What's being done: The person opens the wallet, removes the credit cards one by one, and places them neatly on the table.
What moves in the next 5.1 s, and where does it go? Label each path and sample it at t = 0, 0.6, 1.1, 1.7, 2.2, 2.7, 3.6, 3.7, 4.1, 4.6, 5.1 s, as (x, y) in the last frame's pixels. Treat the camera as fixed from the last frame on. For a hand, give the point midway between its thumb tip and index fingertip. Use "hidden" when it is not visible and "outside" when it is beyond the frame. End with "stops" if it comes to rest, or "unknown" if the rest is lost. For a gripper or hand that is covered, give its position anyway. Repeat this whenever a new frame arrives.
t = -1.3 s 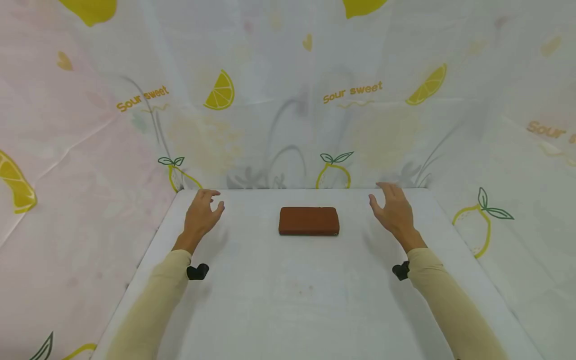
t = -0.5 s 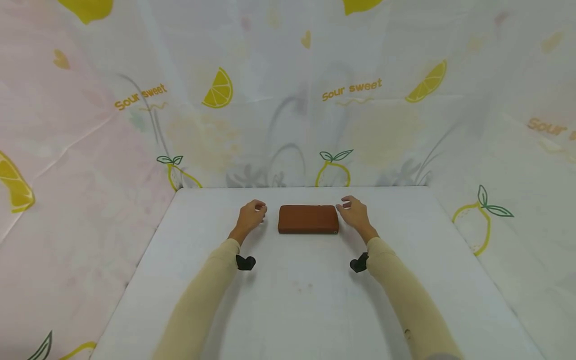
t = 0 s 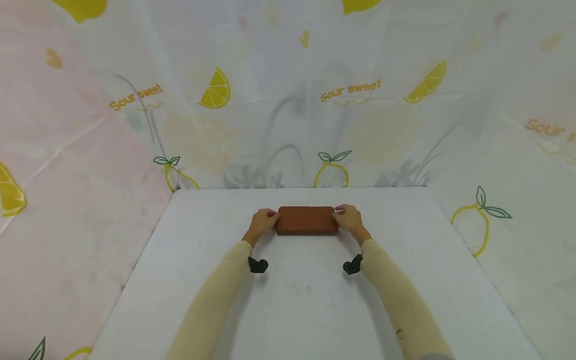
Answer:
left hand: (273, 216) (271, 213) (270, 209) (269, 216) (279, 208) (315, 213) (313, 218) stops

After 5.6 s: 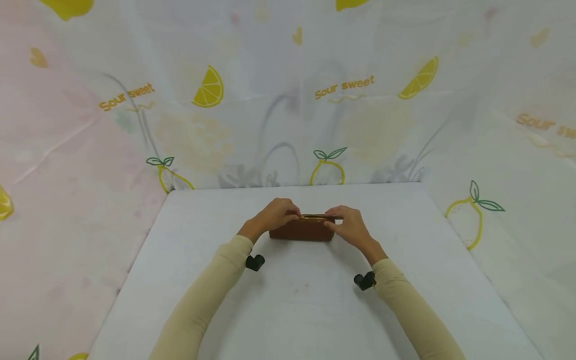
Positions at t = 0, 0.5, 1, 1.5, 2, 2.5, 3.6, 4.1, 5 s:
left hand: (295, 218) (293, 218) (279, 218) (264, 217) (263, 217) (263, 218) (261, 223) (274, 213) (276, 222)

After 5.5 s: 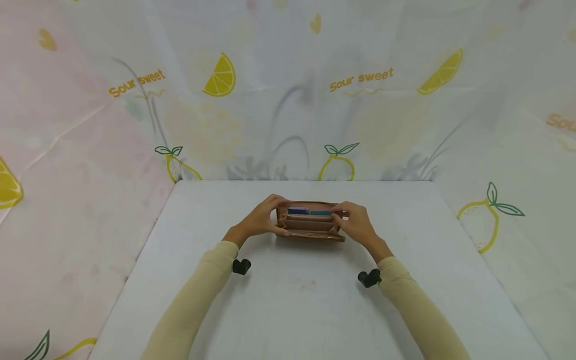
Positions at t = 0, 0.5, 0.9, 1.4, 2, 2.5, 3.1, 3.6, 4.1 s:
right hand: (327, 214) (318, 206) (313, 208) (298, 206) (293, 207) (291, 209) (293, 210) (291, 206) (294, 203)

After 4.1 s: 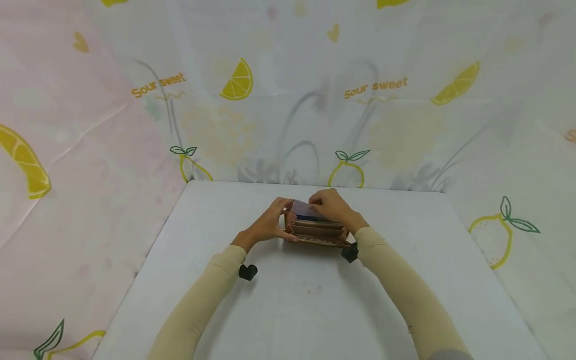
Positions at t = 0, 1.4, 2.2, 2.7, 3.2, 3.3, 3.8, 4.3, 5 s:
pale card with pink pattern: (305, 209) (363, 206) (368, 222) stops
right hand: (304, 207) (366, 207) (371, 225) (368, 227) (369, 217) (366, 210) (334, 202) (324, 214) (324, 216)

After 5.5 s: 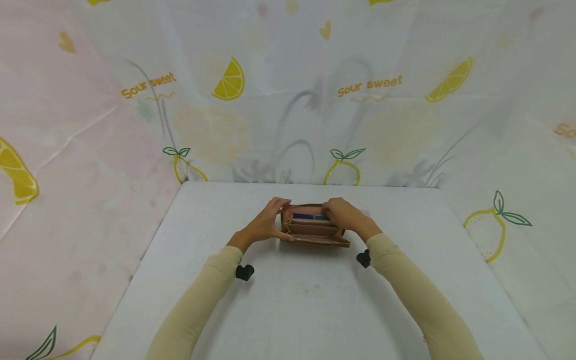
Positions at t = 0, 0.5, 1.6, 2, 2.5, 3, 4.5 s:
right hand: (319, 214) (319, 214) (318, 218) (319, 215) (319, 213) (318, 212) (339, 193)

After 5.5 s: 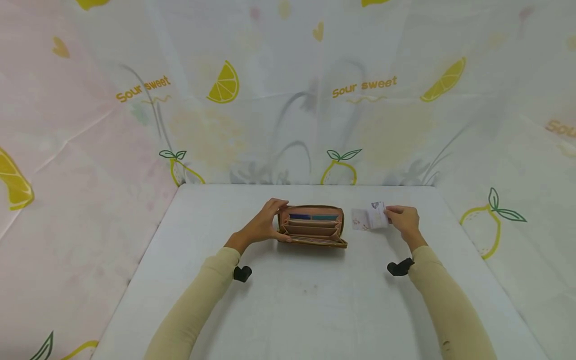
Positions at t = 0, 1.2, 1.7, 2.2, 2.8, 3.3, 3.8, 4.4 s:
right hand: (383, 210) (381, 218) (379, 218) (377, 217) (373, 219) (340, 202) (319, 213) (317, 218)

